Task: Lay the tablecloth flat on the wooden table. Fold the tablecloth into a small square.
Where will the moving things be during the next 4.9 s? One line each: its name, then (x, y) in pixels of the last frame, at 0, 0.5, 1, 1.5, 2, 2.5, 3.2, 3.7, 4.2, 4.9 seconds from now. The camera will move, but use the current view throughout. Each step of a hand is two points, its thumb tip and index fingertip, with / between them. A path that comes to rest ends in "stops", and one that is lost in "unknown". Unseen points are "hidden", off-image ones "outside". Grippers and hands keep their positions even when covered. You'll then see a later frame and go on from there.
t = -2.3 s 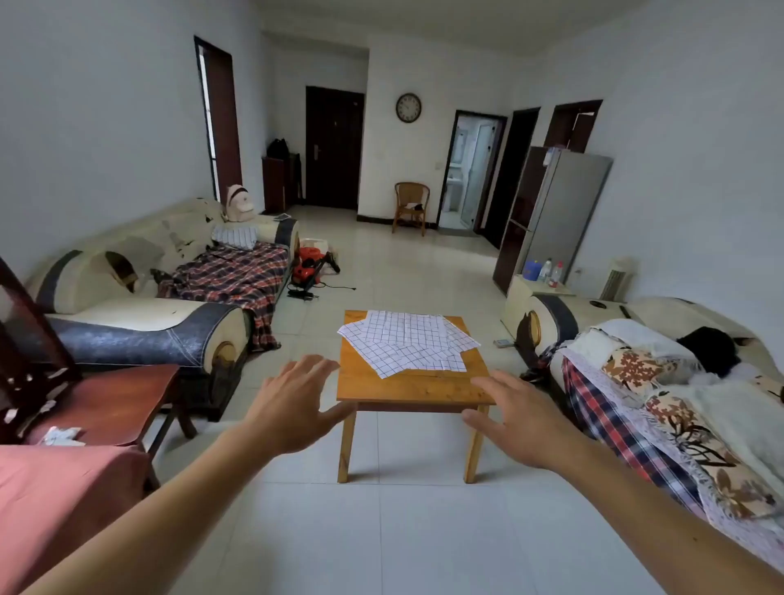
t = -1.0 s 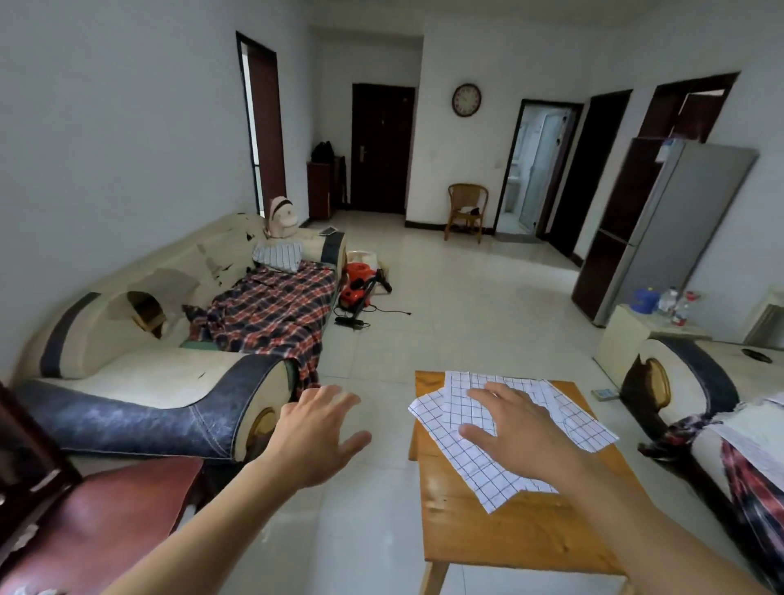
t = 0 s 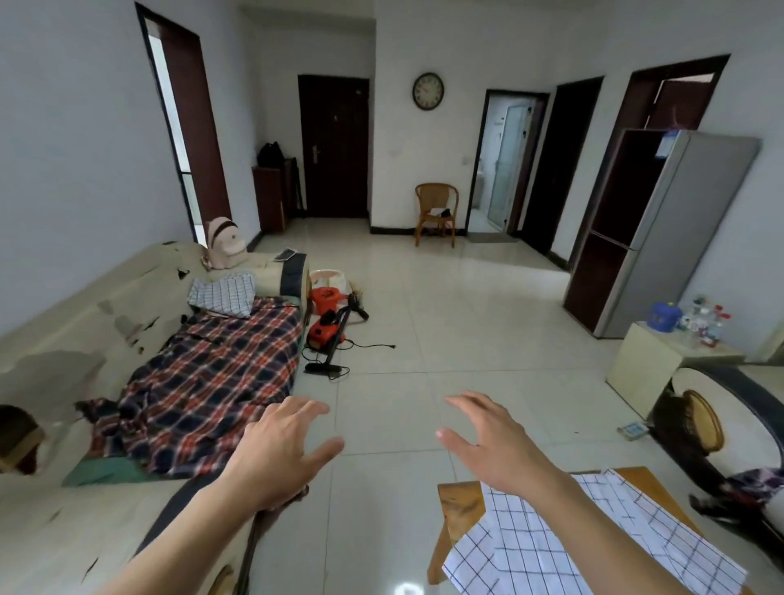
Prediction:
white grid-patterned tablecloth: (539, 530) (539, 530) (539, 530) (539, 530) (539, 530) (539, 530) (539, 530) (539, 530) (539, 530) (575, 523)
left hand: (345, 435)/(331, 399) (337, 317)/(336, 303) (403, 295)/(406, 287) (495, 280)/(500, 278) (555, 288)/(567, 290) (603, 324)/(621, 338) (619, 376)/(638, 393) (556, 421)/(567, 438) (506, 461)/(513, 477) (504, 471)/(507, 474)
right hand: (441, 425)/(449, 394) (405, 323)/(422, 312) (446, 303)/(463, 297) (526, 302)/(546, 304) (574, 305)/(600, 311) (607, 362)/(632, 383) (558, 381)/(561, 403) (514, 416)/(508, 440) (483, 461)/(493, 481) (494, 475)/(493, 476)

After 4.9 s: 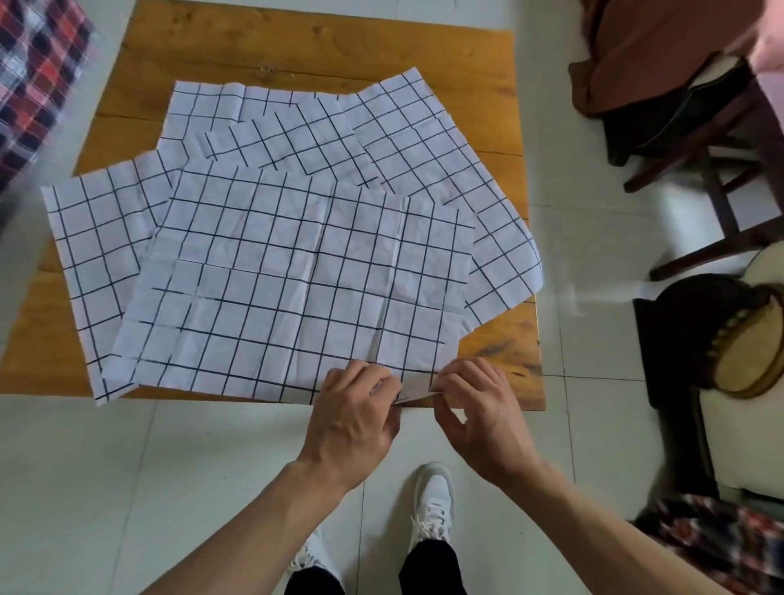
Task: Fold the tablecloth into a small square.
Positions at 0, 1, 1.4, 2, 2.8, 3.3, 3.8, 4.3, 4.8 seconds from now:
white grid-patterned tablecloth: (295, 288) (200, 295) (131, 298) (187, 285) (183, 285) (197, 286) (195, 288) (191, 287) (187, 282)
left hand: (397, 409)/(395, 397) (87, 387)/(59, 403) outside outside (119, 345)/(112, 331) (187, 352)/(179, 312) (136, 381)/(133, 339) (90, 426)/(92, 368) (84, 385)/(91, 383)
right hand: (436, 394)/(438, 391) (354, 298)/(342, 292) (198, 207)/(177, 193) (193, 193)/(181, 173) (200, 310)/(198, 276) (199, 338)/(195, 290) (254, 309)/(251, 264) (270, 308)/(237, 271) (209, 331)/(211, 291)

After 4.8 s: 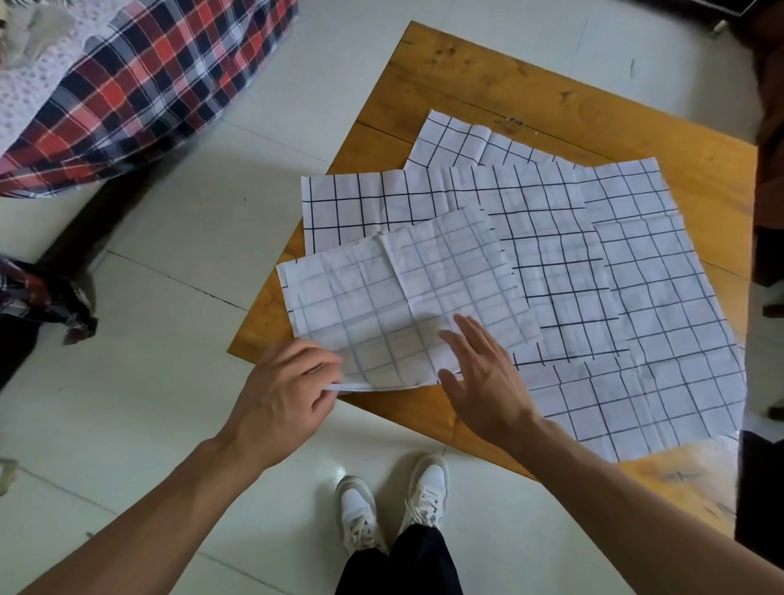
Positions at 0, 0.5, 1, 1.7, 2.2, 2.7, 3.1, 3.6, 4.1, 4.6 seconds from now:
white grid-patterned tablecloth: (404, 303) (456, 307) (497, 327) (492, 326) (487, 331) (495, 293) (494, 282) stops
left hand: (330, 384)/(334, 384) (484, 402)/(477, 401) (410, 414)/(424, 400) (423, 408)/(426, 390) (411, 337)/(421, 338) (425, 319)/(428, 316) (439, 294)/(423, 292) (429, 297)/(417, 268) (422, 312)/(422, 294) (439, 323)/(457, 304)
right hand: (437, 367)/(441, 327) (483, 395)/(469, 384) (549, 417)/(546, 391) (549, 384)/(535, 366) (541, 384)/(540, 355) (561, 347)/(563, 354) (562, 332)/(567, 316) (566, 331)/(572, 312) (556, 331)/(551, 328) (531, 335)/(526, 297)

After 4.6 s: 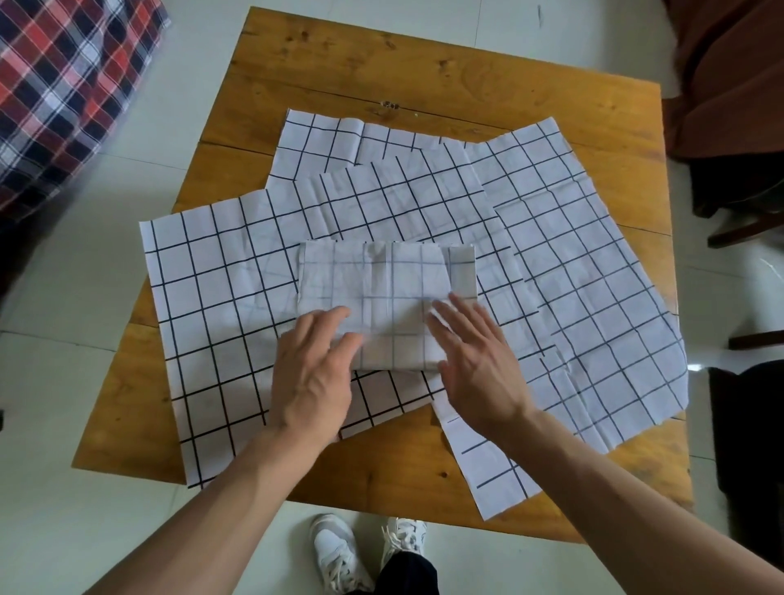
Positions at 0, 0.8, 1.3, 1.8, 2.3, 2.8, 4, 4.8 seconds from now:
white grid-patterned tablecloth: (386, 307) (387, 305) (385, 304) (386, 305) (386, 305) (398, 303) (425, 369) (428, 359)
left hand: (335, 365)/(350, 340) (358, 368)/(347, 336) (322, 364)/(321, 334) (341, 387)/(347, 342) (308, 369)/(342, 333) (351, 360)/(348, 355) (366, 451)/(378, 417) (368, 415)/(375, 389)
right hand: (442, 356)/(429, 314) (415, 360)/(411, 307) (434, 366)/(442, 269) (410, 352)/(416, 273) (404, 361)/(413, 288) (388, 391)/(387, 330) (476, 407)/(478, 388) (486, 404)/(486, 385)

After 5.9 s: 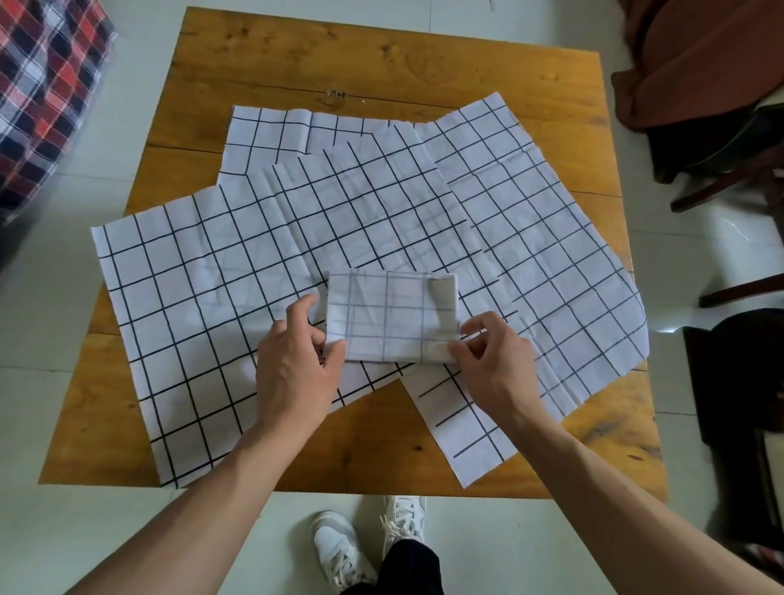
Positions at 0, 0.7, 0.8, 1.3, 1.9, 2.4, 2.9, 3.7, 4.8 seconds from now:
left hand: (342, 337)/(314, 294) (353, 356)/(339, 343) (353, 358)/(338, 344) (348, 369)/(333, 346) (407, 345)/(390, 275) (354, 364)/(358, 298) (353, 380)/(372, 319) (355, 336)/(358, 328) unknown
right hand: (454, 338)/(461, 328) (397, 358)/(391, 332) (396, 355)/(394, 318) (424, 353)/(428, 281) (425, 358)/(434, 271) (450, 354)/(441, 275) (416, 359)/(425, 299) (430, 338)/(426, 322) unknown

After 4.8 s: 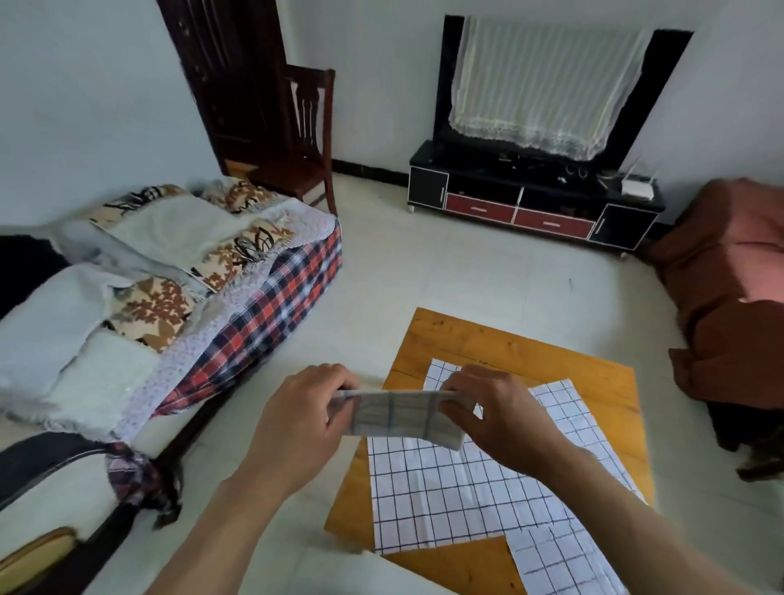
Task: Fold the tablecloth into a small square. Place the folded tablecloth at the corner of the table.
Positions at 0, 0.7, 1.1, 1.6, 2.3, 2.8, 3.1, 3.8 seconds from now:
white grid-patterned tablecloth: (402, 415) (252, 316) (272, 246) (341, 209) (428, 231) (443, 278) (437, 313) (443, 330)
left hand: (358, 403)/(356, 399) (220, 298)/(212, 293) (243, 225)/(237, 219) (331, 190)/(325, 186) (433, 206)/(433, 200) (451, 256)/(450, 252) (448, 291)/(448, 290) (476, 251)/(484, 253)
right hand: (445, 399)/(449, 403) (292, 306)/(294, 310) (307, 242)/(307, 243) (363, 216)/(364, 215) (445, 248)/(446, 237) (457, 291)/(459, 283) (452, 326)/(456, 322) (463, 277)/(489, 285)

